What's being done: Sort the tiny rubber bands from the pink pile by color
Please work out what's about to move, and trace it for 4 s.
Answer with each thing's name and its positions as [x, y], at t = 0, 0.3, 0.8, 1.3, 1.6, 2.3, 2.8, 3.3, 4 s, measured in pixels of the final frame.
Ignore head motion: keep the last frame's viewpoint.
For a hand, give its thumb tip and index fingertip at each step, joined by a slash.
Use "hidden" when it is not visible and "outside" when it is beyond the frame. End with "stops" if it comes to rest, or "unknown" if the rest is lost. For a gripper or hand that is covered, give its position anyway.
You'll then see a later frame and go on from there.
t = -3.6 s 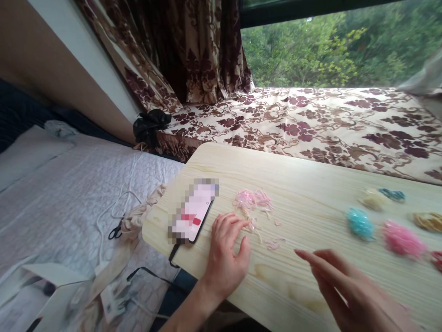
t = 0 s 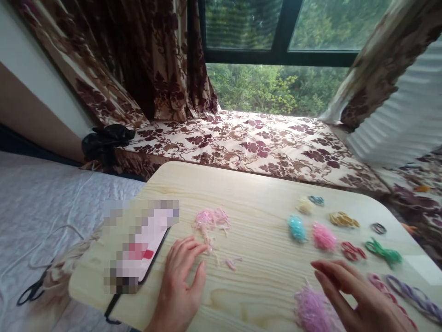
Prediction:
tiny pink rubber band: [313, 266] [346, 258] hidden hidden hidden hidden hidden hidden hidden
right hand: [316, 276]/[311, 268] [347, 263]/[341, 258] unknown

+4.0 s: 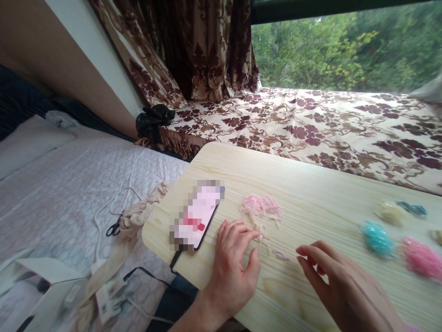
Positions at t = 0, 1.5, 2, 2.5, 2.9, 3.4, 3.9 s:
tiny purple rubber band: [282, 255] outside hidden hidden hidden hidden hidden
pale pink rubber band: hidden [306, 260] [306, 260] [306, 260] [276, 219] [277, 218] hidden
right hand: [297, 257]/[296, 259] outside unknown

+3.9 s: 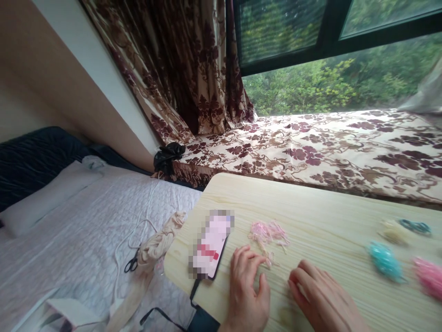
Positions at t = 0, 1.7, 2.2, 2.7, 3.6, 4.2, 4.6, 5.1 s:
light pink rubber band: [289, 281] [318, 288] [303, 274] [274, 256] hidden hidden hidden hidden
left hand: [256, 274]/[267, 258] [259, 274]/[267, 263] [255, 272]/[259, 252] stops
right hand: [289, 278]/[295, 289] [388, 297]/[365, 279] [350, 306]/[308, 276] [296, 272]/[270, 256] unknown

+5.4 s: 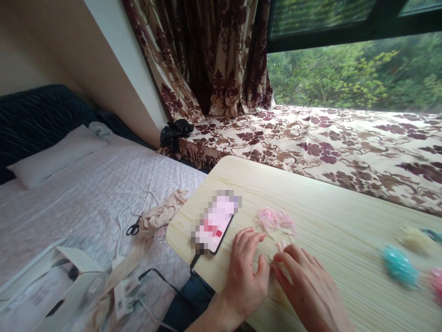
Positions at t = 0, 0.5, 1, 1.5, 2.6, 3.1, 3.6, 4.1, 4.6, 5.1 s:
tiny pale yellow rubber band: [272, 265] [273, 263] [274, 263] [297, 268] outside hidden hidden hidden hidden hidden
tiny lilac rubber band: hidden hidden hidden hidden hidden hidden hidden [287, 252] [301, 265] [306, 278]
left hand: [257, 256]/[266, 236] [257, 256]/[266, 237] [257, 257]/[266, 237] [257, 256]/[266, 238] [256, 254]/[266, 239] [259, 257]/[271, 247] stops
right hand: [278, 261]/[278, 268] [279, 260]/[279, 270] [282, 257]/[281, 271] [297, 266]/[300, 278] [440, 256]/[427, 252] [300, 268]/[285, 250] [305, 273]/[287, 253] [310, 265]/[289, 247] [321, 284]/[300, 264] [324, 291]/[316, 283]

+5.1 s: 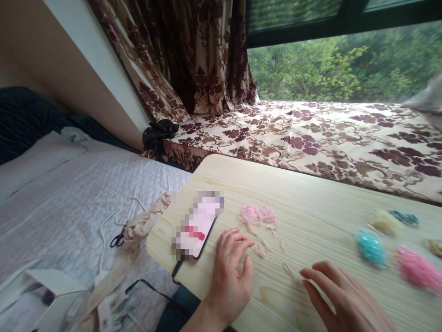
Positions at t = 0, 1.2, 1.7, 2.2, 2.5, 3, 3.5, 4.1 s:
tiny lilac rubber band: [288, 270] outside outside outside outside hidden hidden hidden
right hand: [305, 282]/[297, 274] outside unknown

